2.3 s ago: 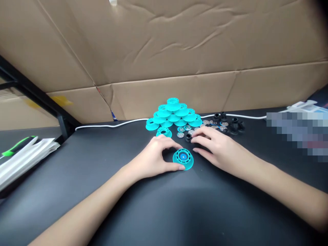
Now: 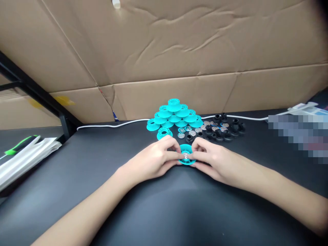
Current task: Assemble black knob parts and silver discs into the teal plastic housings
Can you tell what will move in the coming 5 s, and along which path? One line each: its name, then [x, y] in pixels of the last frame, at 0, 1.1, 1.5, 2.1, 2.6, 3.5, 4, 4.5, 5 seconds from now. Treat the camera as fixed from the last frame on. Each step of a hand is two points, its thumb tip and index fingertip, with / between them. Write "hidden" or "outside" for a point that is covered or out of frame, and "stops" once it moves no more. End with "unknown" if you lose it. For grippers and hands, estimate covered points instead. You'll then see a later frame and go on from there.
teal plastic housing: [187, 154] [185, 143] [173, 137] [149, 136] stops
perforated silver disc: [186, 157] [185, 157] [185, 157] [184, 152] [182, 144] [178, 140] stops
left hand: [180, 160]/[187, 160] [174, 143]/[180, 142] [176, 145]/[177, 128] [154, 139]/[150, 130] [177, 162]/[188, 155] [187, 222]/[184, 157] [180, 210]/[187, 161] [179, 185]/[183, 148] [155, 137]/[154, 133]
right hand: [194, 163]/[188, 163] [194, 149]/[187, 135] [190, 152]/[185, 135] [197, 159]/[183, 161] [196, 153]/[195, 157] [198, 192]/[185, 157] [205, 201]/[187, 163] [206, 198]/[188, 166] [200, 145]/[192, 137]

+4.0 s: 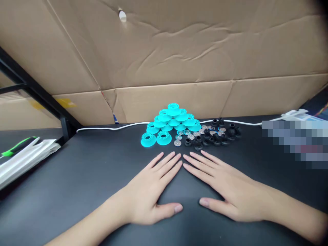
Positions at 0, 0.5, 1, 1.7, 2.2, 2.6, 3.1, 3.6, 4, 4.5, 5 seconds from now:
teal plastic housing: [148, 140] [148, 140] [148, 140] [192, 174] [193, 176] [192, 180] [192, 179] [191, 179] [190, 178] [189, 175] [190, 172]
perforated silver disc: [177, 143] [177, 143] [177, 143] [177, 143] [178, 144] [180, 147] [183, 152] [192, 171] [191, 172] [189, 173] [190, 170]
thin black ring: [198, 148] [198, 148] [193, 149] [185, 151] hidden hidden hidden hidden hidden hidden hidden
left hand: [178, 211]/[186, 163] [178, 187]/[181, 151] [155, 140]/[153, 136] [183, 157]/[185, 154] [175, 150]/[181, 146] [173, 147]/[179, 143] [183, 152]/[180, 148] [188, 198]/[194, 169] [185, 192]/[192, 169] [185, 187]/[190, 168] [173, 156]/[182, 152]
right hand: [202, 203]/[186, 166] [203, 200]/[186, 169] [198, 148]/[190, 141] [197, 155]/[187, 155] [192, 170]/[190, 171] [192, 170]/[186, 170] [194, 156]/[184, 155] [200, 172]/[194, 177] [199, 175]/[198, 184] [196, 184]/[192, 181] [196, 175]/[189, 162]

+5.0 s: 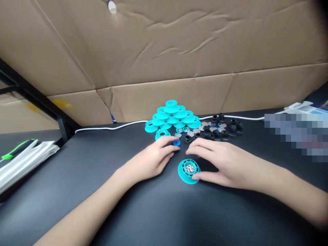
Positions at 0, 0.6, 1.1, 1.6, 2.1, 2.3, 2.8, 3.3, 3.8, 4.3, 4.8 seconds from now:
small blue disc: [176, 143] [176, 143] [176, 144] [176, 145] [178, 149] [177, 149] [178, 149] [189, 152] [189, 168] [190, 164] [189, 167]
left hand: [172, 155]/[181, 150] [172, 153]/[181, 148] [173, 151]/[181, 146] [175, 152]/[178, 148] [176, 152]/[179, 151] [178, 154]/[178, 152] [179, 153]/[178, 150] [189, 154]/[185, 152] [177, 166]/[185, 154] [188, 181]/[191, 162] [188, 181]/[190, 165]
right hand: [196, 173]/[188, 161] [196, 180]/[185, 160] [196, 181]/[184, 159] [195, 177]/[185, 160] [195, 177]/[186, 162] [195, 177]/[186, 162] [195, 166]/[186, 159] [195, 155]/[189, 154] [199, 170]/[189, 174] [199, 167]/[194, 171] [200, 172]/[192, 177]

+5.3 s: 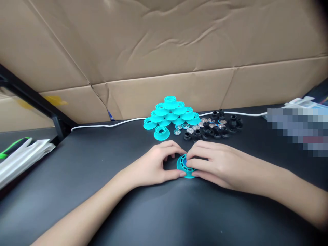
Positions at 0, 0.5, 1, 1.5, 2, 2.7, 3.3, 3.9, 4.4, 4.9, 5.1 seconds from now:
teal plastic housing: [187, 166] [187, 158] [187, 159] [187, 159] [186, 159] [186, 161] [185, 161] [186, 161] [187, 158] stops
thin black ring: [192, 154] [192, 154] [174, 150] [184, 148] [188, 155] [187, 158] [186, 158] [186, 159] [187, 156] stops
left hand: [187, 176]/[188, 160] [177, 159]/[180, 146] [175, 154]/[176, 147] [180, 152]/[179, 147] [186, 168]/[188, 146] [185, 170]/[187, 153] [185, 170]/[187, 154] [184, 173]/[185, 153] [190, 171]/[177, 160] [186, 167]/[179, 154] [187, 170]/[184, 149]
right hand: [195, 171]/[191, 173] [200, 159]/[191, 164] [206, 158]/[189, 163] [194, 153]/[186, 149] [197, 157]/[190, 159] [198, 161]/[188, 165] [194, 167]/[184, 165] [198, 158]/[185, 159] [189, 164]/[185, 158] [190, 160]/[187, 159] [200, 141]/[191, 135]

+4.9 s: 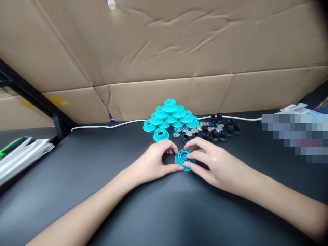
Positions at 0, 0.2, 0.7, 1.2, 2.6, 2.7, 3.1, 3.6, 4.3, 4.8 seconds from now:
black knob part: [195, 135] [196, 139] [193, 142] [185, 156] [185, 155] [185, 156] [185, 155] [187, 154] [189, 155] [189, 156]
left hand: [184, 169]/[178, 156] [185, 171]/[183, 151] [186, 171]/[186, 156] [186, 172]/[186, 157] [186, 174]/[188, 155] [185, 174]/[188, 155] [186, 174]/[188, 156] [186, 174]/[187, 157] stops
right hand: [188, 161]/[185, 160] [199, 143]/[190, 137] [196, 147]/[191, 143] [191, 159]/[182, 156] [188, 163]/[179, 151] [190, 163]/[178, 152] [187, 164]/[181, 151] [189, 165]/[185, 151] [188, 162]/[182, 156] [185, 162]/[181, 157]

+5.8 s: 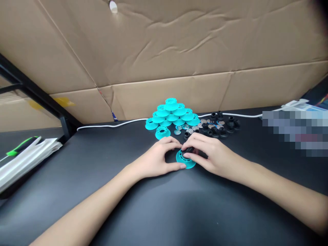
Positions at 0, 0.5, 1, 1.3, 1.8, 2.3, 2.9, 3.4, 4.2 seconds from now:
right hand: [186, 156]/[182, 153] [190, 158]/[182, 153] [185, 160]/[185, 153] [192, 158]/[182, 148] [191, 158]/[180, 150] [190, 156]/[178, 149] [190, 160]/[181, 148] [191, 158]/[183, 152] [185, 155]/[176, 148]

